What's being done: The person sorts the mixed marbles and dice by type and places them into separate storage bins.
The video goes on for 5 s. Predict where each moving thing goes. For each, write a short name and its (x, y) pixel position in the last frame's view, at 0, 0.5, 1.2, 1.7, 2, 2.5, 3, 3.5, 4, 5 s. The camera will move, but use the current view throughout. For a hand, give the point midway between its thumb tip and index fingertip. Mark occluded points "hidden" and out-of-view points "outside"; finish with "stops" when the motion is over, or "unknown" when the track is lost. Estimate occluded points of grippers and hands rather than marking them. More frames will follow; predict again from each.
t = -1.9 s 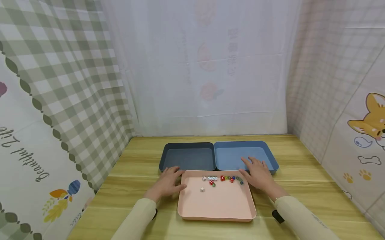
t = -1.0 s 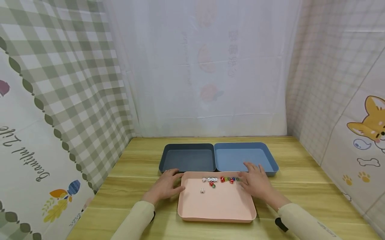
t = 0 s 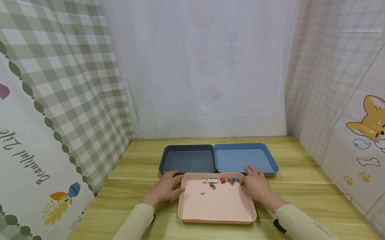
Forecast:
blue glass marble: (242, 183) (242, 182) (239, 173) (238, 164) (237, 163) (235, 162) (218, 163) stops
right hand: (247, 187) (247, 188) (244, 176) (243, 167) (243, 165) (241, 165) (243, 163) (245, 164) (245, 167) (242, 177)

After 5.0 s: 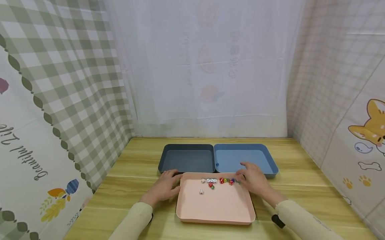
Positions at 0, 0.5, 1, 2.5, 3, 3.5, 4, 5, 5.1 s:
clear green glass marble: (240, 183) (240, 182) (240, 182) (237, 174) (240, 166) (241, 162) (241, 162) (219, 154) (219, 154)
right hand: (241, 178) (245, 184) (244, 186) (241, 176) (245, 169) (246, 165) stops

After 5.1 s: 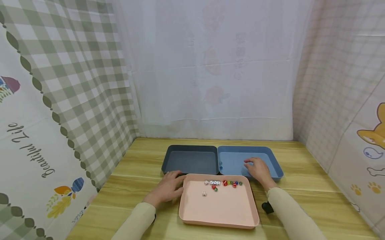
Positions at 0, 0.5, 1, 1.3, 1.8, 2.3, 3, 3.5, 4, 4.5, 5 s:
dark green glass marble: (241, 183) (241, 183) (241, 183) (241, 183) (241, 183) (241, 183) (240, 183) (240, 183) (239, 180) (243, 173) (248, 166)
right hand: (249, 165) (249, 166) (249, 168) (248, 168) (247, 173) (245, 181) (246, 186) (245, 188) (244, 182) (247, 175) (252, 167)

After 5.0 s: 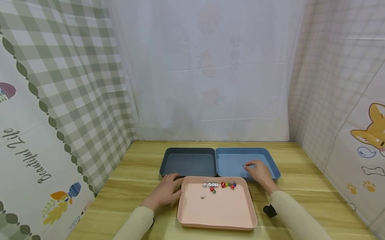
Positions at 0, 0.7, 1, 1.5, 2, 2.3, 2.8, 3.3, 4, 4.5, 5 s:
dark green glass marble: (244, 167) (239, 166) (224, 173) (224, 173) (224, 173) hidden hidden hidden hidden hidden hidden
left hand: (187, 186) (187, 186) (187, 186) (186, 186) (186, 185) (186, 183) (188, 184) (192, 184) (203, 191) (208, 197) (206, 198)
right hand: (249, 168) (246, 165) (247, 164) (249, 167) (249, 171) (249, 174) (247, 180) (249, 184) stops

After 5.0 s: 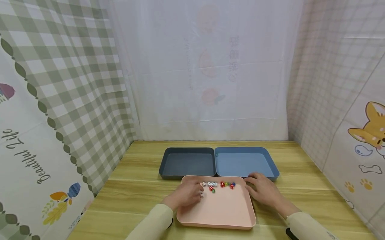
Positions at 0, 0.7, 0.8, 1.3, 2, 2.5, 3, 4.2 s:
white die: (202, 195) (202, 195) (202, 195) (202, 191) (191, 171) (188, 161) (185, 162) hidden
left hand: (206, 198) (205, 198) (205, 198) (206, 194) (195, 174) (192, 165) (188, 165) (192, 163)

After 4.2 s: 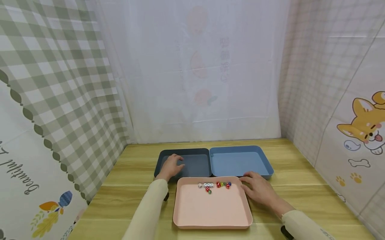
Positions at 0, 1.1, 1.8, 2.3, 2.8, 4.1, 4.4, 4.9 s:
white die: (200, 185) (200, 185) (200, 185) (200, 185) (199, 186) (198, 186) (197, 183) (194, 178)
left hand: (187, 164) (198, 178) (203, 185) (204, 187) (203, 188) (202, 188) (201, 186) (198, 181)

